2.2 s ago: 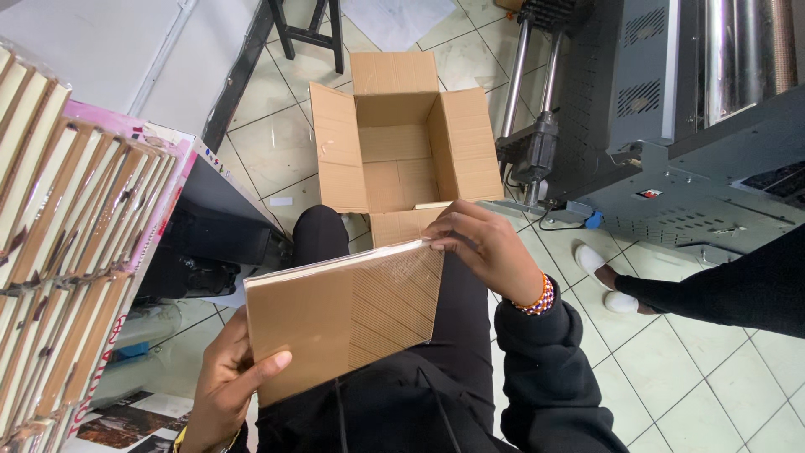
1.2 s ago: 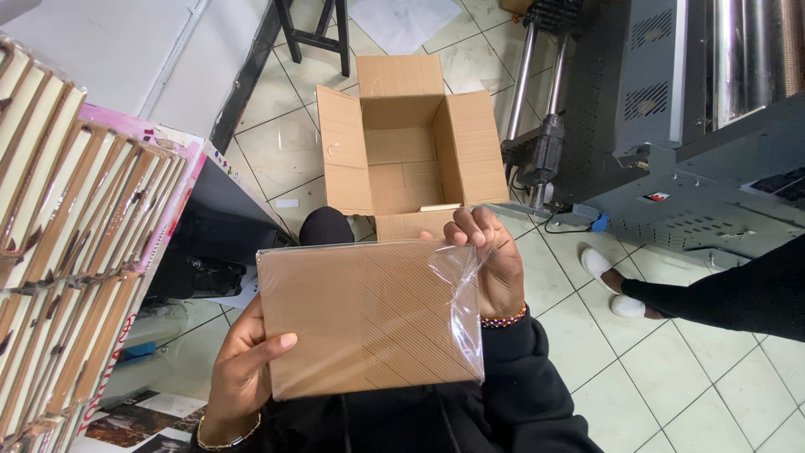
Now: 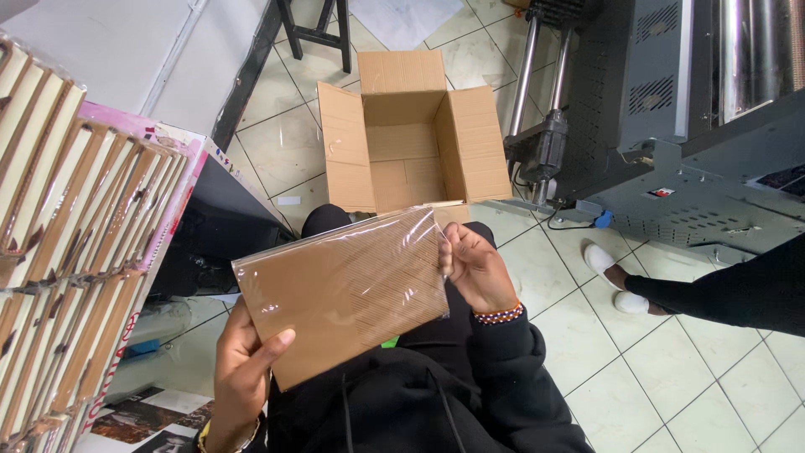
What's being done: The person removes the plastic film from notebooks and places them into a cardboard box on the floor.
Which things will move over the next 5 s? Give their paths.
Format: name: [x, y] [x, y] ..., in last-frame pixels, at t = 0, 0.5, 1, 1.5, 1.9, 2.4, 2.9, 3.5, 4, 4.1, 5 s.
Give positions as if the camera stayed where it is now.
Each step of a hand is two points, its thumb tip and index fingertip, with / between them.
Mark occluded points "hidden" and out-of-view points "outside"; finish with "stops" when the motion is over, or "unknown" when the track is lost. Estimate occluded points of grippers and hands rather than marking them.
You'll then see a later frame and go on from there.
tan notebook: [342, 297] [319, 289] [324, 297] [344, 311] [348, 262] [353, 281] [354, 285] [365, 293] stops
clear plastic sleeve: [342, 294] [321, 287] [324, 294] [344, 310] [350, 262] [354, 281] [355, 285] [365, 293] stops
left hand: [287, 334]/[280, 284] [263, 329]/[253, 282] [274, 332]/[269, 284] [278, 335]/[269, 286] [241, 366]/[225, 322] [250, 352]/[251, 358] [241, 360]/[245, 363] [252, 375]/[264, 372] [230, 372]/[244, 376] [239, 372]/[250, 372] [265, 354]/[252, 365]
right hand: [449, 240]/[449, 241] [483, 234]/[479, 244] [423, 266]/[414, 241] [438, 262]/[414, 265] [428, 269]/[407, 254] [434, 274]/[415, 255] [441, 275]/[414, 264] [439, 288]/[423, 265] [448, 286]/[434, 297] [453, 287]/[434, 275] [456, 302]/[437, 261]

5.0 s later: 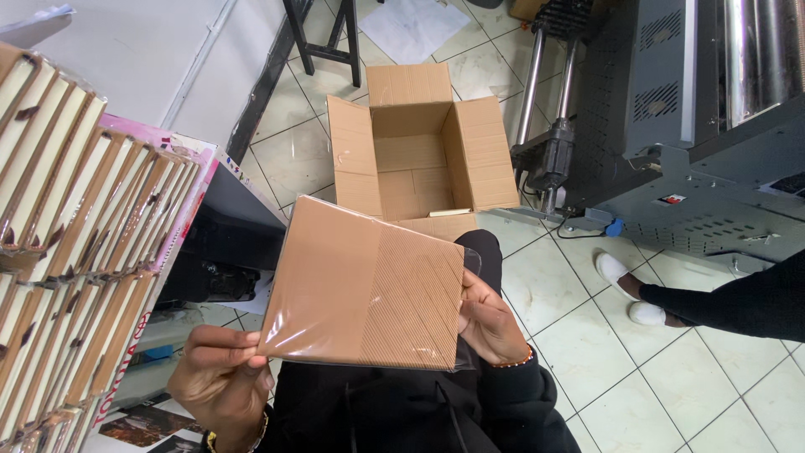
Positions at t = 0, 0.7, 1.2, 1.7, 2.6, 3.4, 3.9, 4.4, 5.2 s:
tan notebook: [365, 291] [373, 299] [357, 281] [383, 283] [428, 273] [489, 234] [464, 236] [457, 232] [481, 230]
clear plastic sleeve: [365, 291] [349, 296] [328, 275] [344, 279] [248, 260] [293, 258] [379, 290] [443, 307] [368, 238]
left hand: [264, 349]/[252, 360] [228, 367]/[212, 380] [226, 319]/[255, 266] [246, 306]/[259, 294] [251, 304]/[279, 272] [268, 317]/[258, 287] [321, 378]/[321, 346] [381, 409]/[391, 377] [338, 252]/[342, 244]
right hand: [455, 303]/[437, 263] [463, 310]/[454, 271] [466, 298]/[439, 270] [462, 288]/[460, 252] [505, 274]/[497, 247] [520, 273]/[525, 266] [496, 274]/[499, 245] [493, 267]/[496, 272] [505, 262]/[510, 241]

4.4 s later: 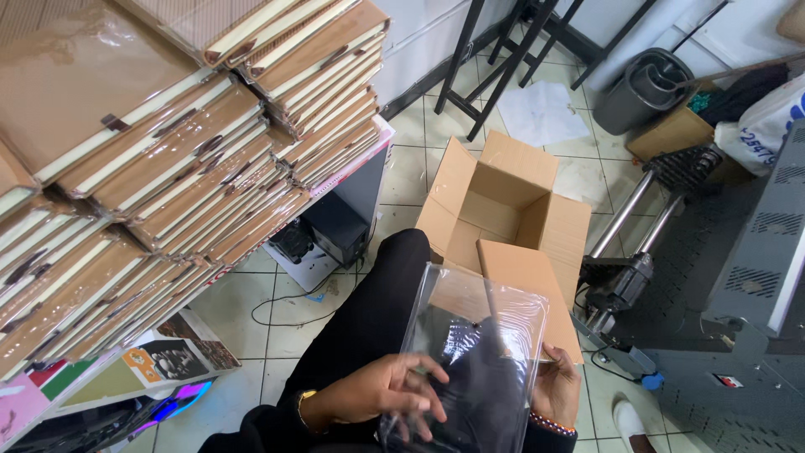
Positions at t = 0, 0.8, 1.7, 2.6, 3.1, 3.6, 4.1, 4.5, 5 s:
tan notebook: [528, 299] [550, 309] [547, 298] [492, 283] [512, 249] [503, 271] [492, 285] stops
clear plastic sleeve: [465, 362] [416, 269] [404, 161] stops
left hand: [430, 405]/[443, 385] [412, 263]/[415, 258] [460, 235]/[459, 240] [466, 285]/[461, 286] [501, 245]/[494, 247] [491, 265]/[487, 269] [482, 280]/[481, 282] [479, 279]/[483, 273] [475, 289]/[476, 288]
right hand: [547, 347]/[549, 353] [562, 348]/[572, 334] [558, 333]/[562, 332] [513, 310]/[507, 289] [526, 260]/[521, 250] [515, 276]/[511, 267] [504, 297]/[502, 285] [515, 294]/[509, 284] [517, 294]/[515, 286]

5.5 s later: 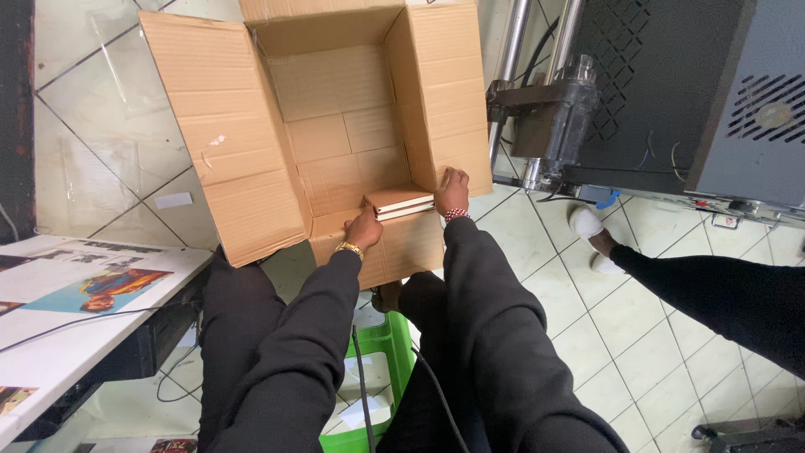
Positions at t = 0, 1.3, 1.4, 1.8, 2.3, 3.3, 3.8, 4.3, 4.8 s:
tan notebook: [400, 200] [403, 223] stops
left hand: [376, 222]/[374, 213] outside outside outside outside outside outside outside outside
right hand: [441, 183]/[448, 167] outside/[439, 445] outside outside unknown

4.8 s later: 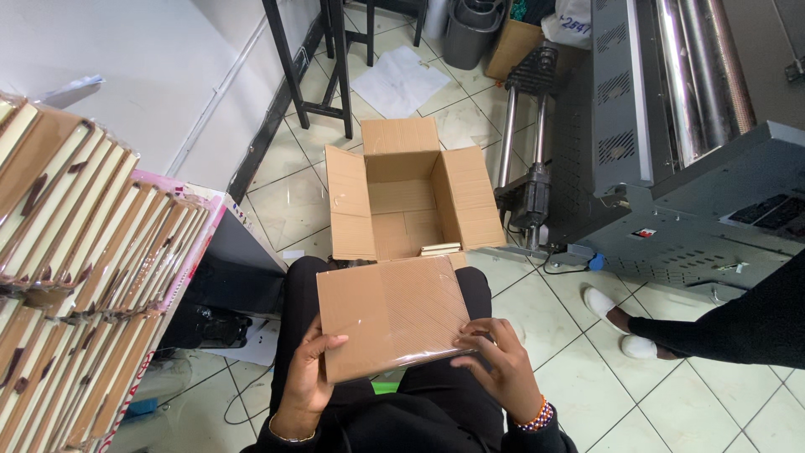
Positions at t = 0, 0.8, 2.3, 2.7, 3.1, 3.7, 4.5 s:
tan notebook in plastic film: [395, 317] [402, 317] [402, 324] [406, 335] [405, 334] [402, 338] [400, 343]
left hand: [342, 340]/[341, 304] [347, 344]/[346, 307] [352, 349]/[351, 308] [359, 353]/[361, 312] [355, 352]/[363, 316] [357, 356]/[362, 317] [361, 361]/[369, 331]
right hand: [451, 360]/[458, 342] [501, 320]/[493, 329] [488, 321]/[481, 325] [463, 322]/[475, 332] [480, 319]/[486, 330] [463, 311]/[471, 313] [463, 320]/[469, 328]

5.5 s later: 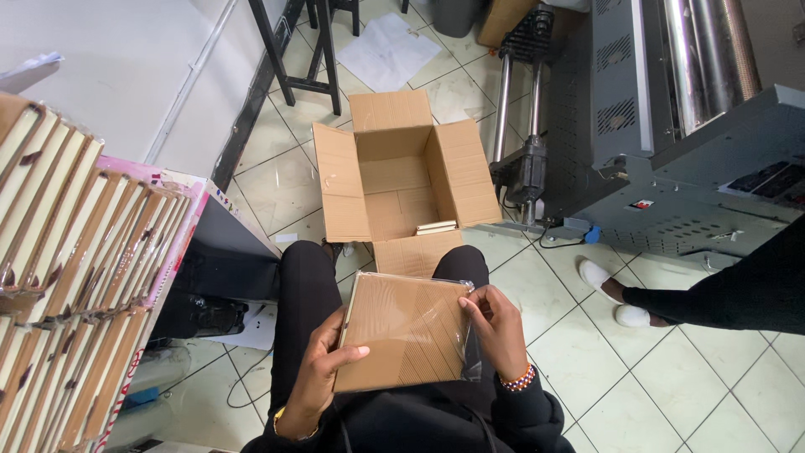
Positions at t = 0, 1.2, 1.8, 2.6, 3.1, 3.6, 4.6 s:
tan notebook in plastic film: [402, 331] [404, 326] [391, 314] [394, 328] [411, 308] [419, 296] [402, 306]
left hand: [365, 349]/[373, 313] [350, 334]/[360, 309] [348, 334]/[350, 304] [329, 334]/[348, 309] [336, 321]/[346, 328] [347, 339]/[341, 339] [320, 354]/[322, 359]
right hand: [463, 300]/[470, 311] [492, 299]/[499, 299] [429, 319]/[443, 282] [468, 317]/[446, 310] [482, 306]/[466, 292] [490, 299]/[460, 285] [454, 331]/[445, 303]

